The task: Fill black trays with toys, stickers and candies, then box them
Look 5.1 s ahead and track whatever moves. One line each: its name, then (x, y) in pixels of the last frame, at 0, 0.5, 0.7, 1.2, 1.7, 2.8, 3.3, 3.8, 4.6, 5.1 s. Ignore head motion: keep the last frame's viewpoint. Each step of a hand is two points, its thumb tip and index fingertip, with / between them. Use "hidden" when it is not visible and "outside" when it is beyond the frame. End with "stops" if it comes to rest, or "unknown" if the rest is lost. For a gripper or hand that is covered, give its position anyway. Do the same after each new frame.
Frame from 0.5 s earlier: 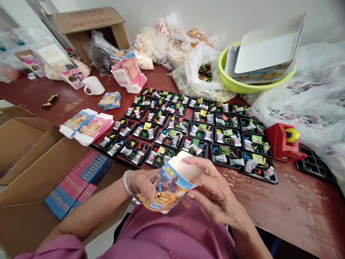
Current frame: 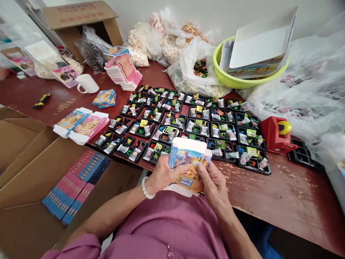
blue printed toy box: (188, 167) (189, 177) (189, 177) (187, 187) (189, 193) (192, 189) (193, 187) (193, 184) (197, 189) (191, 184)
left hand: (192, 166)/(191, 159) (183, 171)/(173, 148) (180, 171)/(176, 148) (180, 169)/(185, 168) (186, 175)/(185, 175) (187, 176)/(191, 178) (187, 173)/(190, 175) (186, 172)/(188, 173) (188, 195)/(202, 192) (188, 185)/(192, 183)
right hand: (198, 166)/(191, 157) (202, 176)/(209, 157) (199, 179)/(203, 160) (204, 173)/(203, 168) (199, 179)/(202, 181) (271, 162)/(263, 153) (285, 135)/(292, 140) (288, 149)/(287, 153) (201, 188)/(207, 180) (194, 185)/(201, 172)

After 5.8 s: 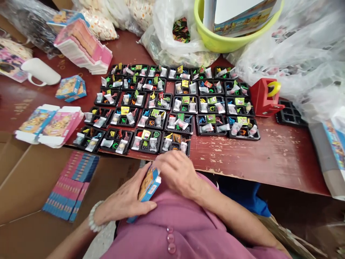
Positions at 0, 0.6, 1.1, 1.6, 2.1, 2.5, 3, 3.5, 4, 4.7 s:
blue printed toy box: (147, 189) (160, 174) (183, 166) (179, 167) (191, 164) (192, 162) (194, 159) (196, 163) (189, 164) (194, 176)
black tray with orange toys and candy: (176, 144) (198, 149) (221, 148) (217, 151) (235, 151) (226, 163) (231, 155) (217, 164) (191, 149) hidden
left hand: (148, 204)/(150, 161) (163, 196)/(160, 153) (171, 173)/(179, 145) (180, 182)/(182, 145) (187, 176)/(191, 143) (184, 171)/(192, 140) (186, 167)/(192, 138) (185, 173)/(196, 141) (185, 168)/(174, 143) (185, 165)/(185, 156)
right hand: (160, 167)/(158, 165) (197, 160)/(199, 158) (206, 174)/(197, 162) (210, 164)/(210, 139) (224, 166)/(231, 135) (216, 179)/(213, 148) (221, 175)/(227, 136) (212, 166)/(207, 163) (201, 162)/(205, 147) (213, 166)/(212, 162)

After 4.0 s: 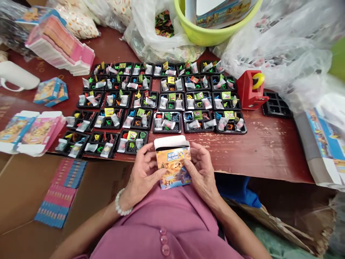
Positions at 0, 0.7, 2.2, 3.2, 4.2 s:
blue printed toy box: (174, 164) (176, 176) (185, 146) (185, 141) (178, 149)
left hand: (168, 169)/(158, 143) (168, 166)/(167, 157) (173, 153)/(174, 149) (173, 147)/(179, 145) (172, 155)/(181, 152)
right hand: (185, 161)/(189, 145) (196, 164)/(194, 161) (265, 114)/(257, 109) (251, 106)/(261, 108) (182, 151)/(187, 143)

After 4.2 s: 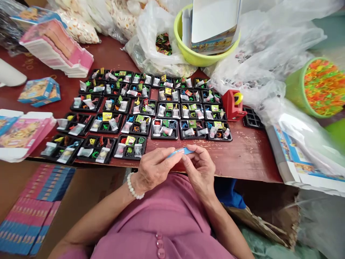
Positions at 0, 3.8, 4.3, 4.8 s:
blue printed toy box: (180, 153) (28, 90) stops
blue printed toy box: (5, 126) (5, 126) outside (115, 151)
left hand: (174, 159)/(183, 155) (7, 121)/outside outside (114, 169)/(97, 143)

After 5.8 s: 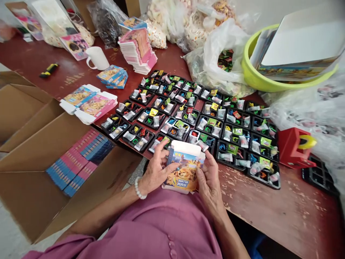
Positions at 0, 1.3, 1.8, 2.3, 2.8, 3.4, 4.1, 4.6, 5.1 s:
blue printed toy box: (183, 169) (190, 187) (191, 188) (193, 190) (132, 163) (163, 159) (185, 156) (176, 159) (192, 174)
black tray with green toys and candy: (160, 145) (160, 145) (160, 145) (160, 145) (163, 147) (197, 173) (213, 181) (208, 176) (225, 178)
left hand: (180, 164)/(172, 144) (189, 166)/(186, 172) (196, 175)/(194, 175) (187, 179)/(195, 178) (117, 149)/(112, 145) (144, 157)/(147, 155) (179, 168)/(179, 140) (172, 172)/(180, 147) (177, 177)/(191, 155)
right hand: (198, 169)/(205, 151) (206, 174)/(205, 179) (206, 182)/(203, 176) (209, 176)/(201, 166) (159, 161)/(167, 138) (192, 183)/(200, 161) (212, 192)/(224, 171) (207, 188)/(217, 164) (201, 184)/(199, 175)

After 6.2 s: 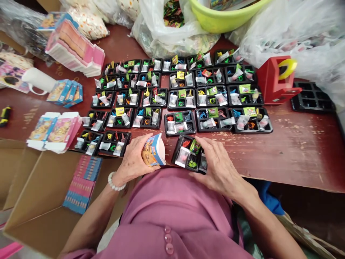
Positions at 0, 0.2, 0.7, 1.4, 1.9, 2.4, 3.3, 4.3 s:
blue printed toy box: (154, 151) (157, 154) (163, 157) (158, 159) (171, 167) (172, 173) (171, 174) (151, 143)
black tray with green toys and candy: (190, 155) (182, 151) (178, 159) (162, 158) (168, 152) hidden hidden hidden
left hand: (158, 163)/(153, 135) (161, 167)/(156, 136) (161, 167)/(159, 137) (165, 173)/(163, 141) (159, 171)/(151, 151) (161, 159)/(156, 148) (161, 156)/(161, 160) (141, 150)/(145, 144)
right hand: (192, 168)/(194, 137) (182, 166)/(186, 135) (176, 172)/(170, 142) (174, 163)/(171, 154) (180, 164)/(181, 146) (186, 158)/(187, 151) (180, 157)/(187, 160) (288, 77)/(286, 86)

